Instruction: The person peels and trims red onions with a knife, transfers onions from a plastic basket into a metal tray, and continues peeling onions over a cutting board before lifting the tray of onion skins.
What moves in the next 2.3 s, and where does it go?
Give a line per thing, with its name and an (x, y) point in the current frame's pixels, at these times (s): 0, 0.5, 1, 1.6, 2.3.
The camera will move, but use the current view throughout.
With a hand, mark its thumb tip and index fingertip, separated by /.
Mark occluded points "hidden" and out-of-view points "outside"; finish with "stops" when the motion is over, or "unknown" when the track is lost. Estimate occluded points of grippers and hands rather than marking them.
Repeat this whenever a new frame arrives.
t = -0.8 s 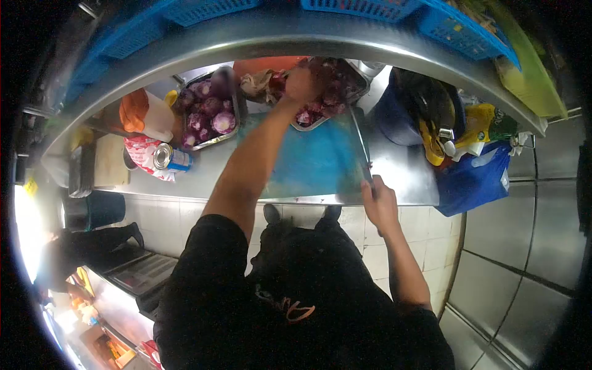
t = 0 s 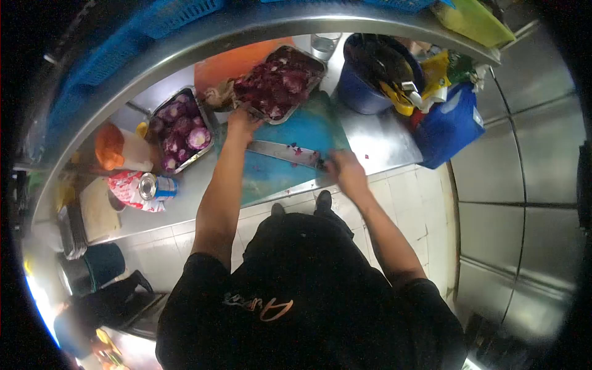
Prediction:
metal tray of red onion skins: (280, 83) (280, 83) (280, 83) (280, 83) (390, 201)
left hand: (251, 106)/(250, 101) (299, 155)/(294, 147) (265, 104)/(262, 98) (248, 112)/(245, 114) (366, 202)/(365, 192)
right hand: (330, 165)/(334, 153) (364, 167)/(362, 163) (321, 111)/(322, 104) (329, 114)/(334, 103) (427, 228)/(419, 223)

